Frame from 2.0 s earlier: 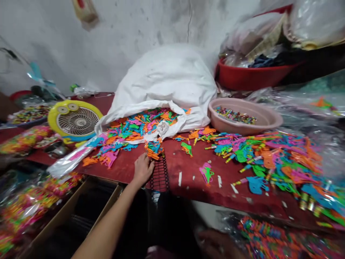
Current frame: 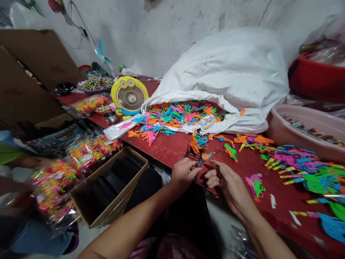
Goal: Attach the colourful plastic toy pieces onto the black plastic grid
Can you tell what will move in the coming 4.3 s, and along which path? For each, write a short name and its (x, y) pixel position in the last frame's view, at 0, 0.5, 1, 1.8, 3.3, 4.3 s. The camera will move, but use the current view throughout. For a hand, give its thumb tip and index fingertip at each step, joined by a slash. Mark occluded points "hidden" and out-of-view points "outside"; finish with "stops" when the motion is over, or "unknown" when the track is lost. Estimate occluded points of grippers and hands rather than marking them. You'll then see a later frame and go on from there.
black plastic grid: (191, 156) (189, 157) (192, 161) (191, 159) (190, 172) (191, 168)
green and blue toy piece: (205, 157) (206, 158) (205, 156) (205, 153) (206, 144) hidden
left hand: (199, 167)/(200, 167) (201, 169)/(202, 170) (195, 165)/(188, 154) (194, 168)/(190, 154) (210, 147)/(209, 143) (216, 142)/(210, 142)
right hand: (217, 166)/(208, 163) (205, 167)/(204, 170) unknown

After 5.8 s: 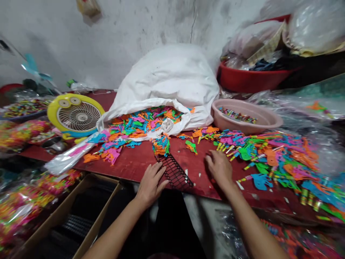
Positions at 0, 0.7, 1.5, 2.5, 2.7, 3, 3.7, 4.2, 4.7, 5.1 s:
black plastic grid: (175, 171) (189, 164) (189, 162) (182, 160) (182, 160) (186, 160) (190, 157) (189, 157) (192, 157) (189, 159)
pink toy piece: hidden (225, 139) (215, 154) (197, 156) (199, 157) (194, 161) (189, 164) (186, 163) (184, 156) (181, 161)
left hand: (168, 180)/(167, 167) (190, 182)/(187, 169) (177, 149)/(178, 135) (178, 148)/(179, 146) (178, 148)/(179, 146) (178, 148)/(179, 146) (176, 146)/(179, 148) (177, 147)/(179, 147) (192, 161)/(192, 152) (185, 152)/(184, 155)
right hand: (209, 155)/(208, 152) (220, 146)/(232, 142) (213, 155)/(215, 152) (185, 161)/(188, 151) (184, 162)/(185, 151) (185, 159)/(186, 159) (181, 165)/(185, 169) (177, 166)/(180, 167) (180, 170)/(184, 173) (181, 170)/(186, 175)

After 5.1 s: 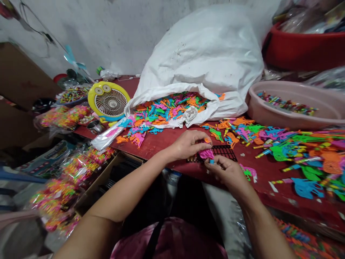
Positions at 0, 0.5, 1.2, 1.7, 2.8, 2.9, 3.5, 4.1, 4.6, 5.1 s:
pink toy piece: (206, 153) (205, 156) (208, 152) (203, 154) (200, 151) (199, 150) (197, 150) hidden hidden hidden
orange and blue toy piece: hidden hidden hidden hidden hidden hidden hidden (226, 125) (223, 132) (199, 140)
left hand: (213, 146)/(210, 148) (214, 152)/(211, 154) (198, 137)/(202, 139) (198, 137)/(201, 140) (205, 154)/(203, 149) (204, 154)/(203, 148) (204, 155)/(203, 149) (202, 155)/(206, 143) (199, 155)/(204, 145) (196, 156)/(204, 146)
right hand: (206, 162)/(209, 167) (206, 165)/(204, 167) (202, 158)/(202, 161) (199, 160)/(199, 160) (198, 160)/(194, 158) (198, 160)/(195, 159) (198, 162)/(195, 162) (237, 140)/(231, 140) (226, 136)/(225, 138) (200, 146)/(200, 146)

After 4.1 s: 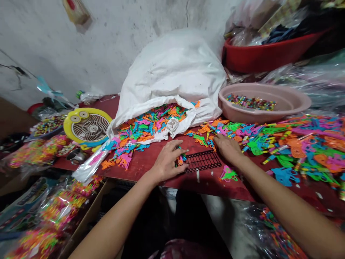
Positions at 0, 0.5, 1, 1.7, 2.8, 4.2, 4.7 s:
black plastic grid: (199, 161) (197, 164) (195, 166) (195, 167) (195, 166) (195, 169) (190, 169)
orange and blue toy piece: (206, 130) (203, 138) (183, 150) (183, 150) (193, 143) (179, 155) (179, 153)
left hand: (187, 166)/(188, 153) (184, 167)/(187, 156) (181, 168)/(187, 157) (181, 168)/(185, 148) (180, 168)/(184, 148) (181, 170)/(187, 146) (179, 170)/(182, 144)
right hand: (219, 142)/(214, 143) (206, 142)/(206, 143) (185, 156)/(185, 156) (183, 158)/(186, 161) (188, 151)/(191, 156) (183, 157)/(180, 157) (182, 158)/(186, 160)

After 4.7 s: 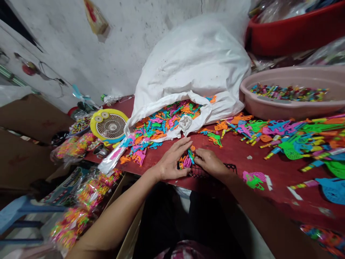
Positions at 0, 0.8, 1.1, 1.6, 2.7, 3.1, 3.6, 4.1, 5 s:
black plastic grid: (203, 171) (197, 172) (199, 176) (195, 174) (177, 185) (173, 178) (174, 175) (175, 176) (169, 171)
orange and blue toy piece: (191, 153) (197, 145) (195, 146) (194, 151) (192, 156) (192, 159) (195, 164) (191, 162) (184, 165)
left hand: (191, 171)/(194, 144) (187, 172)/(188, 140) (185, 172)/(189, 142) (185, 172)/(167, 138) (174, 161)/(172, 153) (177, 157)/(176, 152) (167, 168)/(165, 159) (181, 177)/(179, 166) (184, 174)/(183, 170)
right hand: (195, 158)/(199, 161) (194, 154)/(195, 154) (198, 156)/(196, 154) (194, 162)/(199, 162) (203, 155)/(200, 150) (199, 157)/(190, 153) (201, 160)/(195, 157) (203, 164)/(199, 164) (193, 173)/(192, 175)

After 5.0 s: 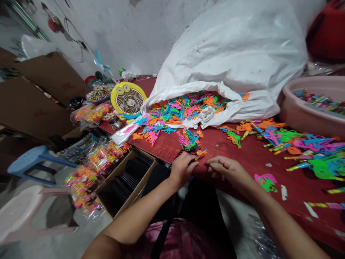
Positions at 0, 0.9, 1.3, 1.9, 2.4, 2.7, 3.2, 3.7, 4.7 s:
black plastic grid: (183, 156) (188, 163) (187, 160) (181, 157) (187, 160) (190, 158) (193, 159) stops
orange and blue toy piece: (201, 155) (198, 152) (199, 152) (204, 155) (205, 151) (209, 154) (212, 155) (203, 151) (198, 150)
left hand: (198, 163)/(198, 159) (193, 157)/(195, 156) (195, 158)/(196, 156) (200, 164)/(201, 163) (186, 162)/(184, 155) (193, 166)/(188, 155) (198, 167)/(192, 156) stops
right hand: (211, 164)/(206, 165) (201, 158)/(201, 157) (201, 158)/(202, 155) (202, 161)/(204, 168) (206, 159)/(210, 163) (208, 160)/(209, 159) (206, 159)/(207, 156) (201, 156)/(201, 157) (200, 157)/(202, 158)

